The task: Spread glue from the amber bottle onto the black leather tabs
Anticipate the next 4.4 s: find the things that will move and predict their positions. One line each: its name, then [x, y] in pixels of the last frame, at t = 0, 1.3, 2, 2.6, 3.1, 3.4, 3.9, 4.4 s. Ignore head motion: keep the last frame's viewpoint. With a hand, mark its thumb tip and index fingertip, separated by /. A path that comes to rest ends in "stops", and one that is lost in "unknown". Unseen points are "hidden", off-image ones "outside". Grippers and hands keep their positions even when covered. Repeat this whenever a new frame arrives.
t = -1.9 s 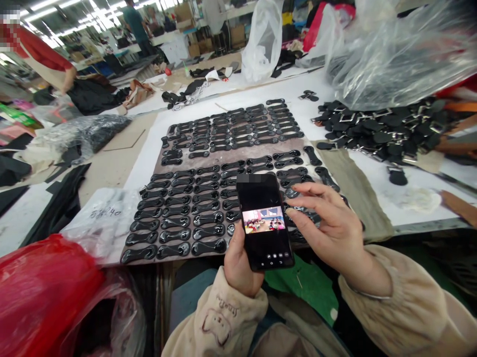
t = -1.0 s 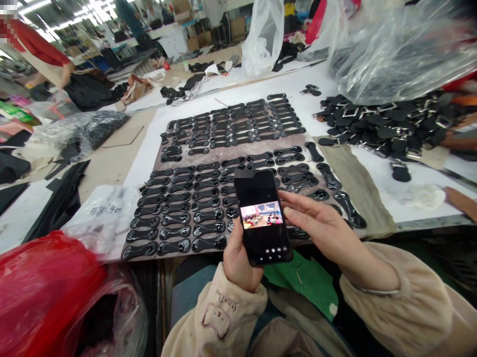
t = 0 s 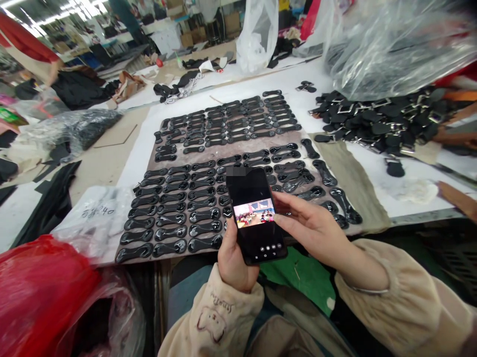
right hand: [276, 218]/[268, 194] [275, 222]/[271, 203] [273, 226]/[271, 197] [273, 229]/[272, 197] [270, 258]/[261, 239] [270, 265]/[262, 246] [264, 265]/[253, 244] [280, 239]/[280, 233]

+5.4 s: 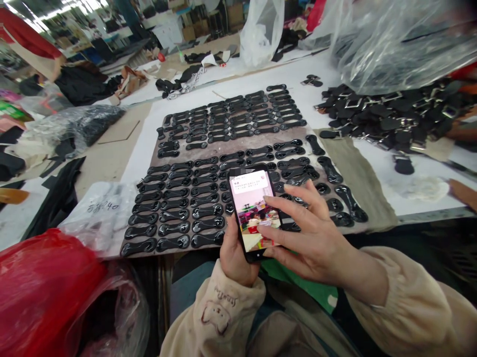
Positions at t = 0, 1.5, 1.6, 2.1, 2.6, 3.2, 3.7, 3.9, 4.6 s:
right hand: [271, 246]/[264, 234] [280, 234]/[273, 228] [278, 237]/[269, 229] [286, 230]/[276, 223] [289, 218]/[284, 213] [289, 215]/[285, 208] [279, 240]/[269, 192] [276, 245]/[265, 193] [279, 230]/[274, 189]

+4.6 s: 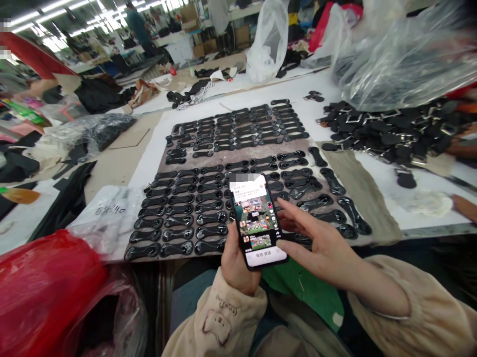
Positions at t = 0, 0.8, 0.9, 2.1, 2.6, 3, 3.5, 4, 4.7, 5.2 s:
right hand: [283, 239]/[278, 198] [275, 261]/[266, 232] [284, 256]/[275, 228] [290, 227]/[285, 216] stops

